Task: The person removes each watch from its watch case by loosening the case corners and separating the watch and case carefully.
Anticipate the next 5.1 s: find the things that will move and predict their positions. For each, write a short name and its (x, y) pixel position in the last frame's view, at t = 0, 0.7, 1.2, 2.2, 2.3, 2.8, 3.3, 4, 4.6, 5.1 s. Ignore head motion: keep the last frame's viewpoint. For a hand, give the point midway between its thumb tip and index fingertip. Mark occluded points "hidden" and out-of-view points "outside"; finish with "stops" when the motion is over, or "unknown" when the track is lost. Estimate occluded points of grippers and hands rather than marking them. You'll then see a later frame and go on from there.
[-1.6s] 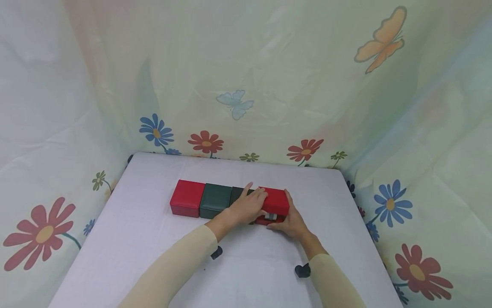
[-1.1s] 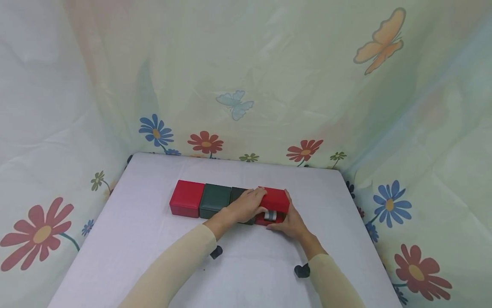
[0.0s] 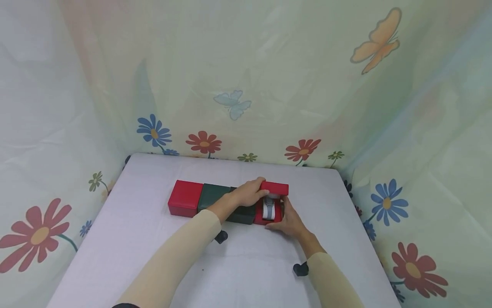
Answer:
left hand: (278, 186) (278, 179) (276, 175) (271, 193) (272, 195) (273, 200) stops

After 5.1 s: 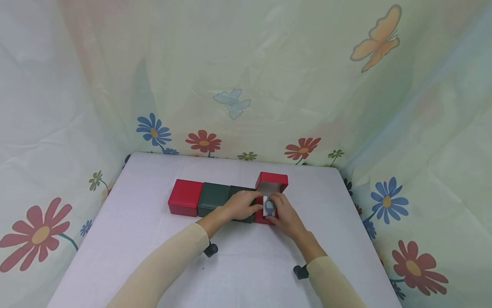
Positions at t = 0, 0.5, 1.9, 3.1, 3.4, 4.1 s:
silver wristwatch: (269, 206) (269, 198) (249, 197) (240, 198) (240, 198) (234, 200)
white watch cushion: (268, 207) (266, 201) (247, 201) (238, 203) stops
left hand: (274, 201) (275, 201) (260, 200) (251, 201) stops
right hand: (279, 208) (277, 200) (258, 199) (250, 202) stops

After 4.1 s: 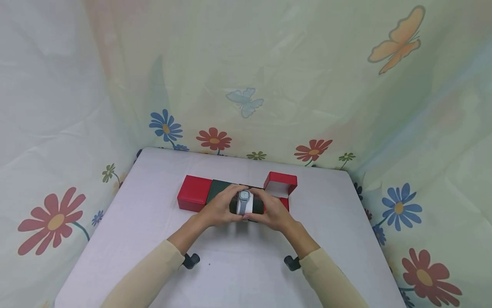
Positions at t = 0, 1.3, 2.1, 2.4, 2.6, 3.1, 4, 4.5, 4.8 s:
silver wristwatch: (244, 198) (244, 197) (242, 196) (242, 195) (240, 194) (234, 189) (235, 224) (236, 233) (234, 233)
left hand: (257, 202) (259, 196) (257, 193) (256, 193) (255, 192) (250, 188) (249, 224) (249, 235) (248, 235)

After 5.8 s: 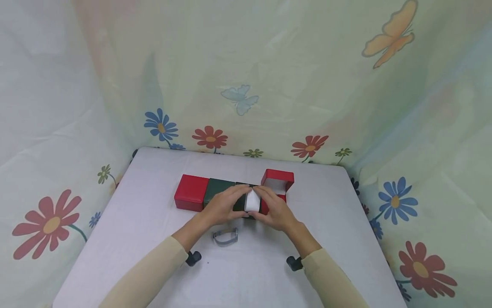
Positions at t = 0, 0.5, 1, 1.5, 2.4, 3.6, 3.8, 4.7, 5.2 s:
white watch cushion: (252, 201) (258, 198) (267, 198) (271, 198) (275, 203) stops
left hand: (260, 201) (266, 197) (274, 196) (280, 198) (285, 202) (282, 206) (282, 206) (281, 196) (275, 173)
right hand: (262, 201) (268, 197) (276, 196) (281, 197) (285, 201) (283, 205) (284, 205) (296, 198) (305, 174)

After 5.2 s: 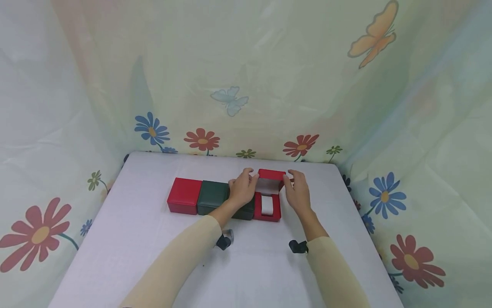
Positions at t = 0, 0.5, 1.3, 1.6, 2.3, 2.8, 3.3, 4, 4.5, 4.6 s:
left hand: (267, 172) (270, 170) (273, 174) (273, 175) (273, 179) (273, 182) (273, 188) (272, 198) (271, 203) (271, 204)
right hand: (297, 173) (289, 170) (284, 176) (283, 176) (283, 181) (283, 184) (281, 187) (280, 195) (279, 199) (279, 200)

